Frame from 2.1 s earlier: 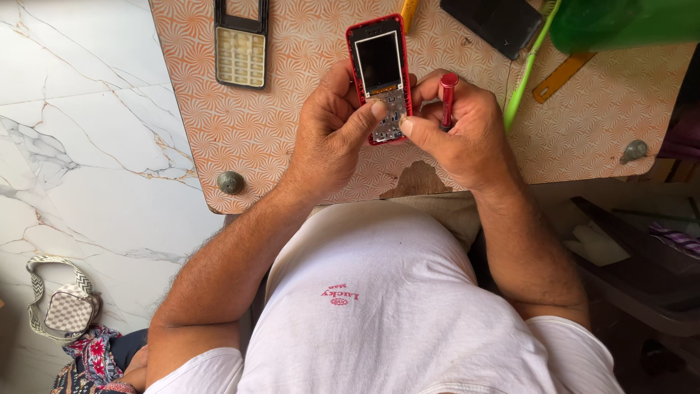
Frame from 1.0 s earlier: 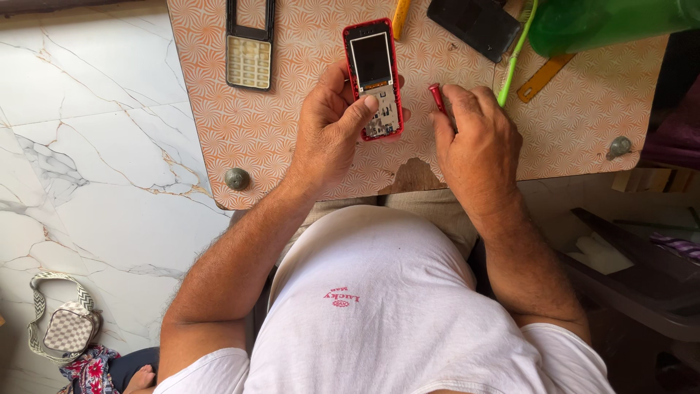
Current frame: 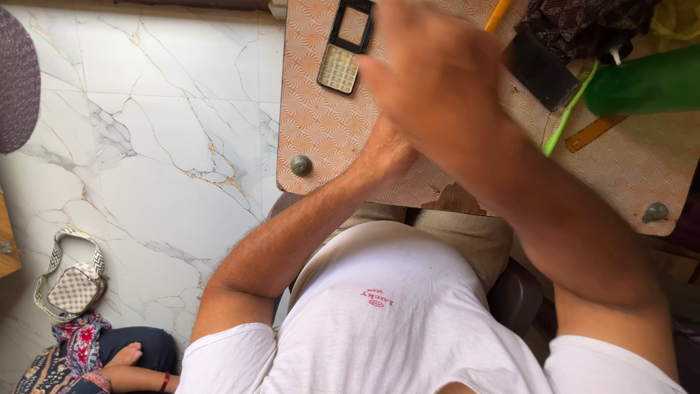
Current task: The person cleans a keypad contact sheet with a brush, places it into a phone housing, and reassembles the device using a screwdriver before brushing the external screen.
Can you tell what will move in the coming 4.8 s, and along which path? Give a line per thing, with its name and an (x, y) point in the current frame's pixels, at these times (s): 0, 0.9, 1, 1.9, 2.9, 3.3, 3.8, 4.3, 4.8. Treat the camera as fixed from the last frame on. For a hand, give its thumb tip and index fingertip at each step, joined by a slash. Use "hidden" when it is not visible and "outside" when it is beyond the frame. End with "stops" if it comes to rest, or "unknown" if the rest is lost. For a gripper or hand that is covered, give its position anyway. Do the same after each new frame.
red phone body: (438, 106) (438, 108) (430, 102) (332, 32) (398, 75) (414, 82) (418, 80) (424, 86) (431, 93)
black phone front cover with keypad: (347, 46) (347, 46) (347, 46) (384, 51) (488, 87) (486, 81) (498, 82) (482, 83) (478, 85)
red screwdriver: (497, 141) (514, 133) (514, 133) (514, 133) hidden hidden hidden hidden hidden
left hand: (442, 114)/(440, 92) (436, 118)/(445, 94) (435, 121)/(437, 105) (327, 28)/outside (362, 54)/(404, 52) (387, 71)/(419, 65) (393, 72)/(422, 65) (406, 88)/(430, 70) (420, 103)/(430, 83)
right hand: (361, 63)/(389, 14) (341, 209)/(347, 193) (441, 156)/(447, 141) (387, 81)/(409, 43) (469, 117)/(475, 76) (518, 87)/(476, 69) (517, 108)/(492, 63) (493, 117)/(475, 75) (482, 114)/(471, 83)

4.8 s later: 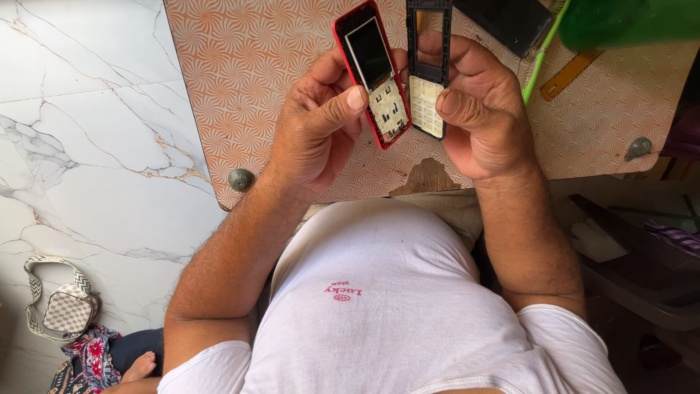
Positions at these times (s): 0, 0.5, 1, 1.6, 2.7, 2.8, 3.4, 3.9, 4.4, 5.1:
red phone body: (373, 76) (378, 78) (370, 86) (365, 82) (398, 89) (401, 98) (400, 100) (399, 101) (404, 101) (412, 88)
black phone front cover with keypad: (428, 68) (420, 71) (387, 81) (383, 79) (398, 98) (402, 106) (404, 108) (403, 108) (408, 108) (417, 99)
left hand: (359, 95)/(372, 58) (368, 102)/(375, 56) (373, 110)/(373, 53) (375, 119)/(374, 56) (382, 101)/(369, 50) (381, 112)/(375, 75) (392, 113)/(394, 83) (389, 111)/(393, 84) (394, 117)/(393, 87) (382, 108)/(383, 68)
right hand: (442, 99)/(425, 51) (436, 98)/(419, 58) (392, 123)/(395, 64) (366, 144)/(397, 67) (417, 115)/(432, 94) (418, 115)/(435, 93) (407, 116)/(418, 94) (404, 114)/(416, 97) (416, 112)/(416, 91) (445, 104)/(450, 87)

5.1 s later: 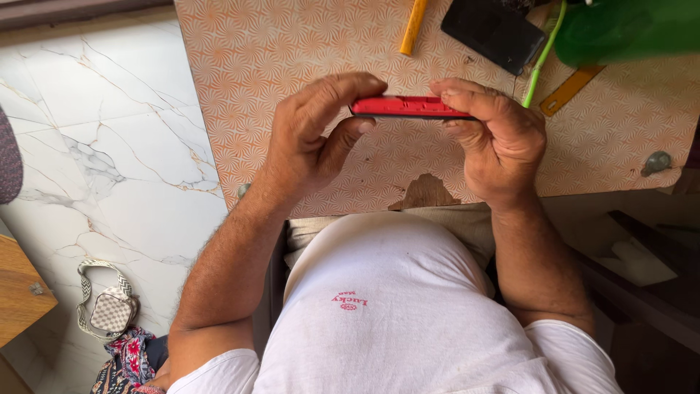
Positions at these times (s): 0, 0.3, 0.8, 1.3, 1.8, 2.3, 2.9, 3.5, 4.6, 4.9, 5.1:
red phone body: (410, 105) (414, 109) (390, 107) (408, 124) (408, 124) (419, 113) (417, 118) (393, 97) (405, 100) (402, 101) (397, 95)
black phone front cover with keypad: (410, 116) (413, 118) (390, 107) (409, 117) (407, 116) (419, 102) (416, 108) hidden (405, 109) (402, 111) (397, 98)
left hand: (381, 125)/(380, 87) (381, 122)/(380, 92) (354, 78)/(346, 52) (411, 141)/(409, 98) (406, 134)/(397, 107) (391, 131)/(384, 98) (393, 127)/(392, 102) (361, 83)/(357, 44) (397, 124)/(393, 89) (382, 121)/(379, 95) (372, 92)/(370, 63)
right hand: (444, 119)/(450, 103) (450, 121)/(453, 102) (392, 158)/(402, 130) (419, 139)/(421, 110) (417, 140)/(421, 114) (454, 126)/(455, 101) (442, 129)/(445, 107) (414, 150)/(429, 92) (436, 115)/(432, 86) (446, 113)/(436, 89) (441, 92)/(434, 66)

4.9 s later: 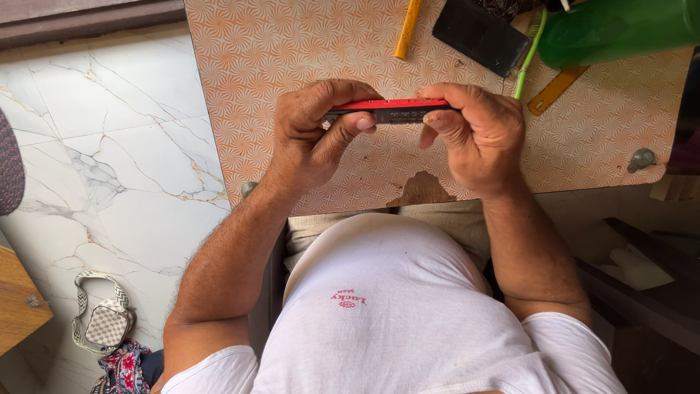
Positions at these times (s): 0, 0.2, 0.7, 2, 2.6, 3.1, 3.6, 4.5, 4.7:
red phone body: (392, 106) (387, 102) (399, 108) (403, 111) (367, 84) (376, 96) (384, 103) (357, 96) (350, 88)
black phone front cover with keypad: (392, 115) (387, 105) (399, 99) (403, 104) (367, 84) (376, 96) (384, 101) (357, 96) (350, 88)
red screwdriver: hidden hidden hidden hidden (447, 105) (447, 105) (447, 105) (447, 105) (454, 119)
left hand: (374, 124)/(371, 101) (365, 98)/(363, 75) (379, 121)/(377, 87) (375, 99)/(383, 67) (357, 90)/(362, 58) (363, 99)/(372, 71) (376, 108)/(379, 80) (377, 120)/(369, 66) (377, 119)/(357, 53)
right hand: (432, 116)/(423, 96) (427, 99)/(420, 77) (422, 119)/(421, 91) (406, 132)/(419, 112) (380, 142)/(377, 129) (387, 117)/(405, 75) (365, 81)/(396, 74) (449, 103)/(466, 101) (450, 127)/(466, 93)

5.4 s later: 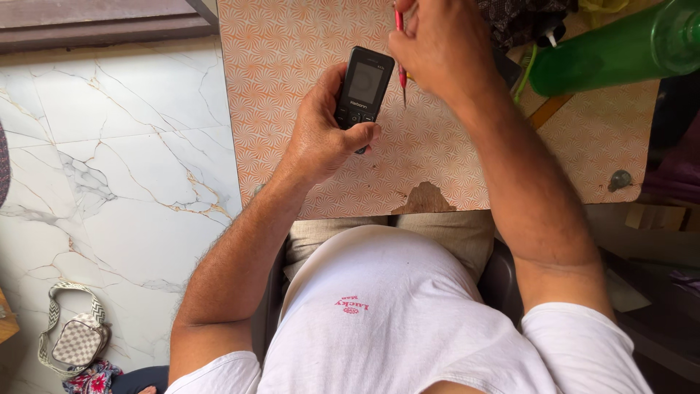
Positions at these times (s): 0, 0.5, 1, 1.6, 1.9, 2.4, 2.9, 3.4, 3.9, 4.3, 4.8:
red phone body: (362, 96) (366, 97) (355, 90) (389, 124) (385, 130) (379, 137) (389, 137) (400, 134) (408, 129) (412, 130) (400, 133)
black phone front cover with keypad: (362, 96) (366, 97) (355, 90) (389, 124) (385, 130) (380, 137) (390, 137) (401, 134) (409, 130) (412, 130) (400, 133)
red screwdriver: (401, 55) (397, 37) stops
green toothbrush: (525, 74) (525, 74) (525, 74) (530, 99) (504, 120) (423, 106) (441, 105) (459, 108) (457, 106) (454, 111) (496, 103)
left hand: (374, 132)/(365, 71) (374, 136)/(371, 76) (367, 125)/(357, 76) (398, 144)/(402, 114) (394, 158)/(398, 92) (399, 155)/(401, 94) (417, 160)/(413, 96) (426, 156)/(426, 94) (429, 155)/(429, 94) (433, 151)/(432, 91) (418, 153)/(429, 90)
right hand: (401, 33)/(408, 10) (402, 1)/outside (414, 102)/(417, 101) (507, 121)/(528, 92) (509, 159)/(507, 126) (444, 132)/(427, 117) (463, 133)/(442, 116) (470, 131)/(451, 117) (477, 129)/(458, 116) (467, 128)/(451, 118) (495, 129)/(486, 114)

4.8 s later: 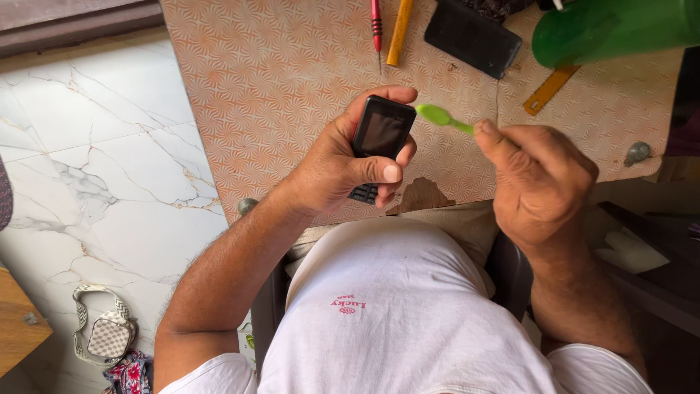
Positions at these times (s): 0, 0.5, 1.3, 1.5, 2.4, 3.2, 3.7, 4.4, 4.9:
red phone body: (380, 148) (389, 146) (393, 145) (393, 143) (383, 145) (377, 154) (374, 152) (369, 144) (373, 143)
black phone front cover with keypad: (380, 148) (389, 146) (393, 145) (393, 143) (383, 145) (377, 154) (374, 152) (369, 144) (373, 143)
green toothbrush: (476, 130) (437, 121) (425, 137) (428, 130) (450, 125) (442, 127) (487, 128) (444, 137) (406, 139)
left hand: (399, 173)/(411, 92) (416, 177)/(419, 100) (419, 182)/(421, 98) (418, 179)/(420, 98) (408, 178)/(414, 96) (345, 112)/(415, 111) (322, 102)/(413, 108) (328, 104)/(408, 90) (297, 88)/(414, 96)
right hand: (487, 137)/(475, 123) (468, 131)/(447, 119) (449, 132)/(430, 124) (453, 126)/(432, 116) (468, 126)/(447, 114) (474, 126)/(449, 115) (498, 135)/(495, 120) (468, 138)/(446, 123) (425, 149)/(401, 134)

